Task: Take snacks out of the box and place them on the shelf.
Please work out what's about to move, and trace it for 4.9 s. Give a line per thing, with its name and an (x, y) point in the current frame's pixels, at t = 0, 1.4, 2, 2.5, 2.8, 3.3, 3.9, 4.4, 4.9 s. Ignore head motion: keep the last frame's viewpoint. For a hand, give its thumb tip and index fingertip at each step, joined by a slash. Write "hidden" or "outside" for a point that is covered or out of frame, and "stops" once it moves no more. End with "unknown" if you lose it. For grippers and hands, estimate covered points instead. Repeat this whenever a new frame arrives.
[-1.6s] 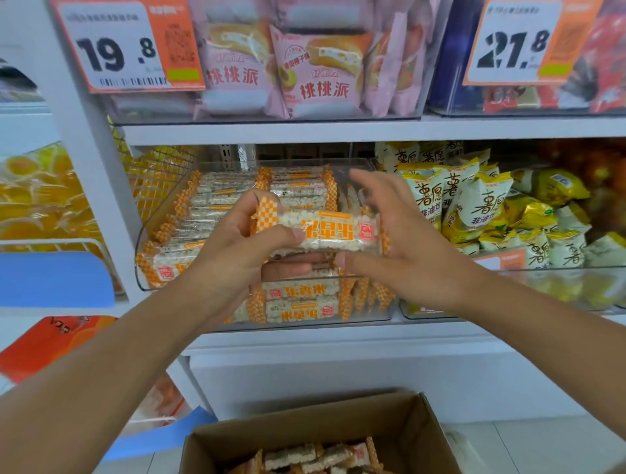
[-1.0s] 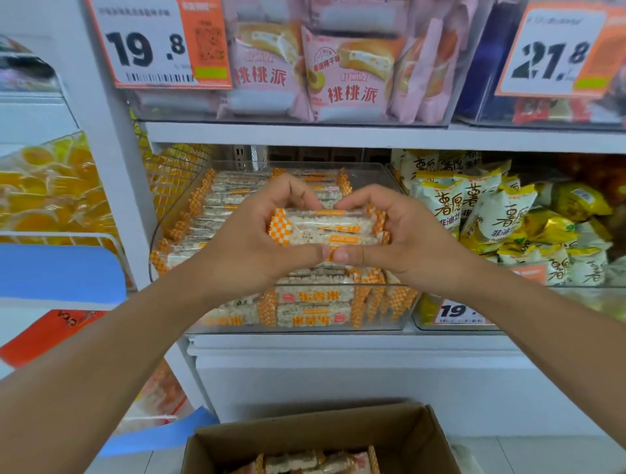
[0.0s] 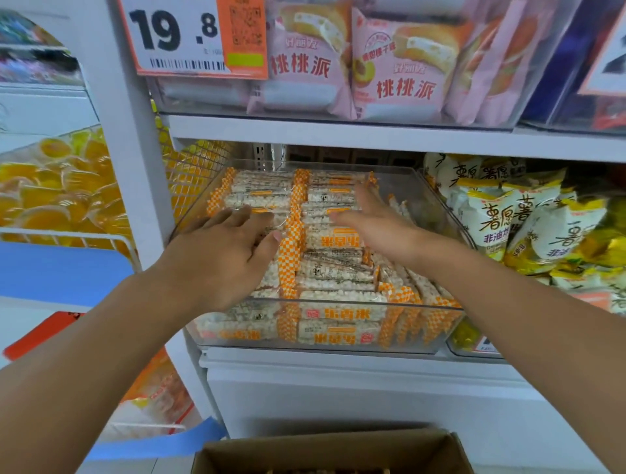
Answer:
bunch of orange-and-white rice bars: (335, 230) (347, 242) hidden hidden hidden hidden hidden hidden hidden
bunch of orange-and-white rice bars: hidden hidden hidden hidden hidden outside outside outside (388, 332)
left hand: (282, 229)/(275, 211) (301, 237)/(296, 234) outside outside outside outside outside outside (419, 406)/(416, 307)
right hand: (328, 206)/(352, 176) (389, 237)/(380, 193) outside outside outside outside outside outside (430, 378)/(400, 254)

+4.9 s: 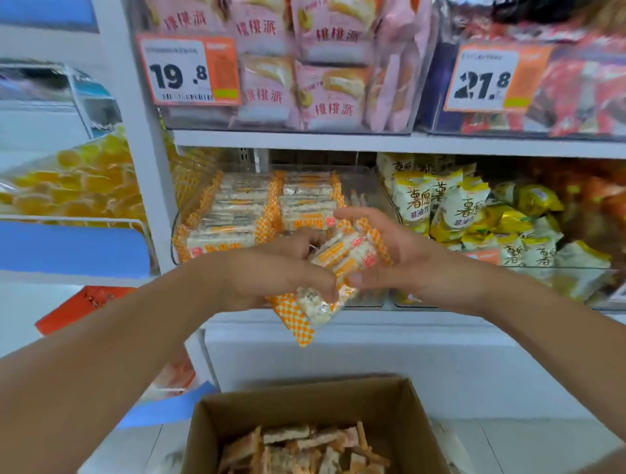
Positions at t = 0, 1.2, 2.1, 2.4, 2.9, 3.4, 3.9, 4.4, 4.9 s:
bunch of orange-and-white rice bars: (331, 274) (308, 231) stops
bunch of orange-and-white rice bars: hidden hidden hidden hidden hidden hidden hidden outside (348, 434)
left hand: (337, 301)/(347, 254) (294, 243)/(302, 201) (290, 236)/(288, 188) (293, 235)/(292, 190) (296, 234)/(294, 188) (295, 387)/(284, 374) outside outside (333, 371)/(359, 396)
right hand: (345, 287)/(329, 215) (308, 231)/(333, 182) (310, 215)/(343, 175) (322, 181)/(336, 186) (334, 174)/(358, 172) (337, 385)/(354, 408) outside outside (326, 379)/(321, 397)

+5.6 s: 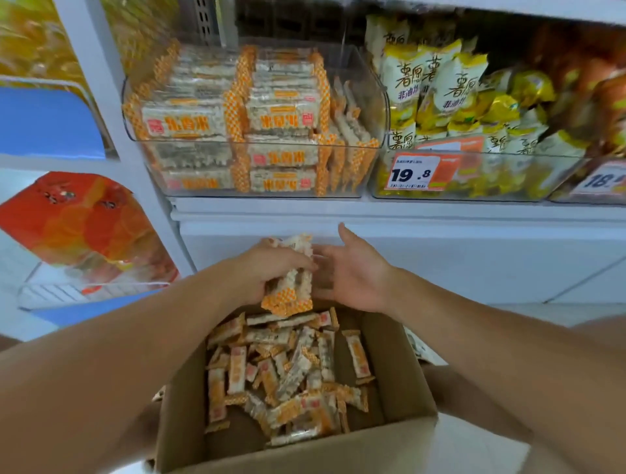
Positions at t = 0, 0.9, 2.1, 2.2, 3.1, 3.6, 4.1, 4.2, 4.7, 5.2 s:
bunch of orange-and-white rice bars: (290, 278) (313, 238) (324, 181) (320, 181) (331, 168) (360, 121) (329, 49) (328, 50) (327, 52) (341, 76)
left hand: (318, 271)/(297, 253) (320, 227)/(331, 226) (333, 157)/(297, 142) (329, 154)/(298, 141) (351, 134)/(323, 112) (358, 68)/(342, 61) (290, 104)/(291, 73) stops
right hand: (340, 229)/(313, 255) (328, 240)/(319, 228) (302, 233)/(328, 130) (291, 256)/(344, 123) (305, 208)/(344, 118) (341, 145)/(357, 91) (327, 68)/(322, 3) (331, 62)/(321, 19) (312, 33)/(330, 42) (318, 53)/(322, 50)

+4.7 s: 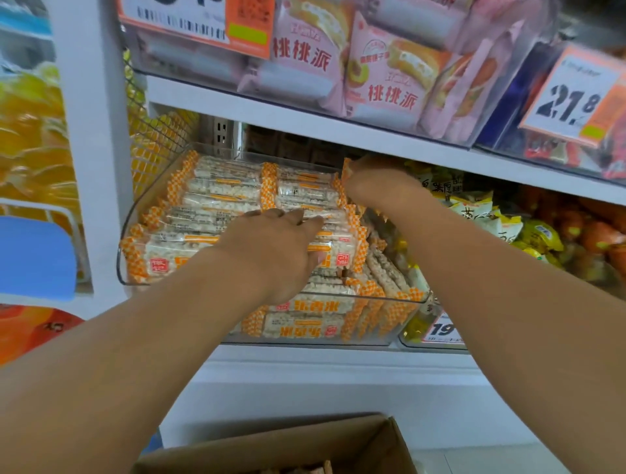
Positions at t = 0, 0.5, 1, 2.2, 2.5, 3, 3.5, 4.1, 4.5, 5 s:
bunch of orange-and-white rice bars: (354, 186) (364, 206) (366, 218) (363, 210) stops
bunch of orange-and-white rice bars: hidden hidden hidden hidden hidden hidden outside outside outside (382, 380)
left hand: (325, 248)/(322, 209) (325, 249)/(324, 208) (322, 245)/(324, 207) (319, 258)/(315, 198) (340, 305)/(325, 281) outside outside outside outside (457, 323)/(363, 294)
right hand: (344, 170)/(354, 175) (345, 185)/(344, 179) (327, 183)/(332, 183) (376, 175)/(367, 171) (420, 372)/(400, 378) outside outside outside outside/(335, 432) (385, 409)/(396, 261)

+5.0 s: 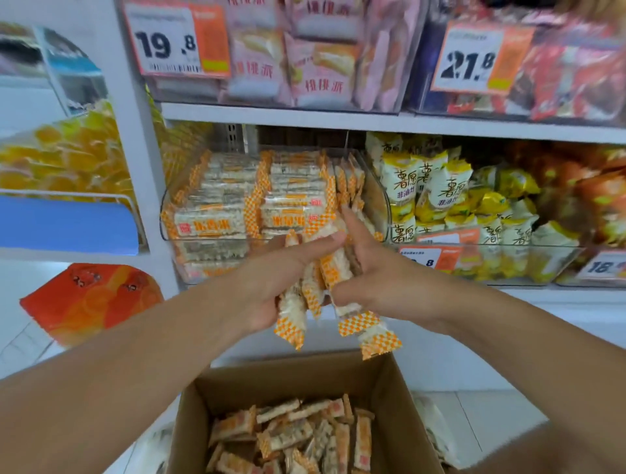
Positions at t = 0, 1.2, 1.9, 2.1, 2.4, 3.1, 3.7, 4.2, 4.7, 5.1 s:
bunch of orange-and-white rice bars: (328, 283) (336, 231) (333, 199) (337, 192) (344, 183) (339, 185) (350, 196) (370, 205) (367, 203) (364, 207)
left hand: (356, 232)/(324, 234) (366, 211)/(341, 186) (333, 168)/(320, 157) (335, 150)/(334, 156) (301, 213)/(300, 175) (293, 212)/(295, 182) (345, 215)/(325, 174) (388, 223)/(366, 198) (373, 221)/(368, 196) (370, 213)/(363, 201)
right hand: (324, 297)/(340, 206) (350, 150)/(326, 171) (316, 237)/(327, 180) (315, 215)/(346, 150) (334, 193)/(350, 156) (343, 193)/(348, 169) (351, 184)/(358, 180) (374, 179)/(366, 162) (394, 184)/(394, 184) (379, 202)/(382, 196)

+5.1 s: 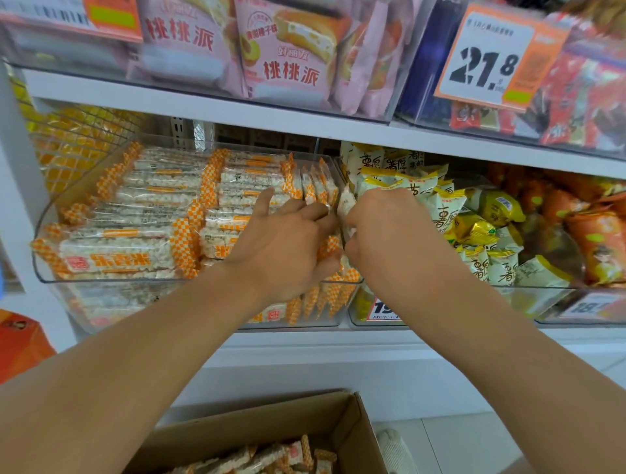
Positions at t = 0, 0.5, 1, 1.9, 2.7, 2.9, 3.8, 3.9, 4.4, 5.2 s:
bunch of orange-and-white rice bars: (338, 239) (328, 244) (322, 252) (317, 249) hidden hidden hidden hidden (333, 256) hidden
bunch of orange-and-white rice bars: hidden hidden hidden hidden hidden outside outside outside (240, 379) (101, 224)
left hand: (346, 247)/(337, 226) (346, 269)/(328, 213) (335, 268)/(333, 215) (324, 276)/(302, 186) outside outside outside outside (257, 377)/(196, 323) (141, 211)/(91, 186)
right hand: (358, 234)/(365, 233) (351, 217)/(345, 226) (316, 244)/(317, 226) (331, 264)/(325, 218) outside outside outside outside (231, 415)/(262, 355) (223, 263)/(222, 231)

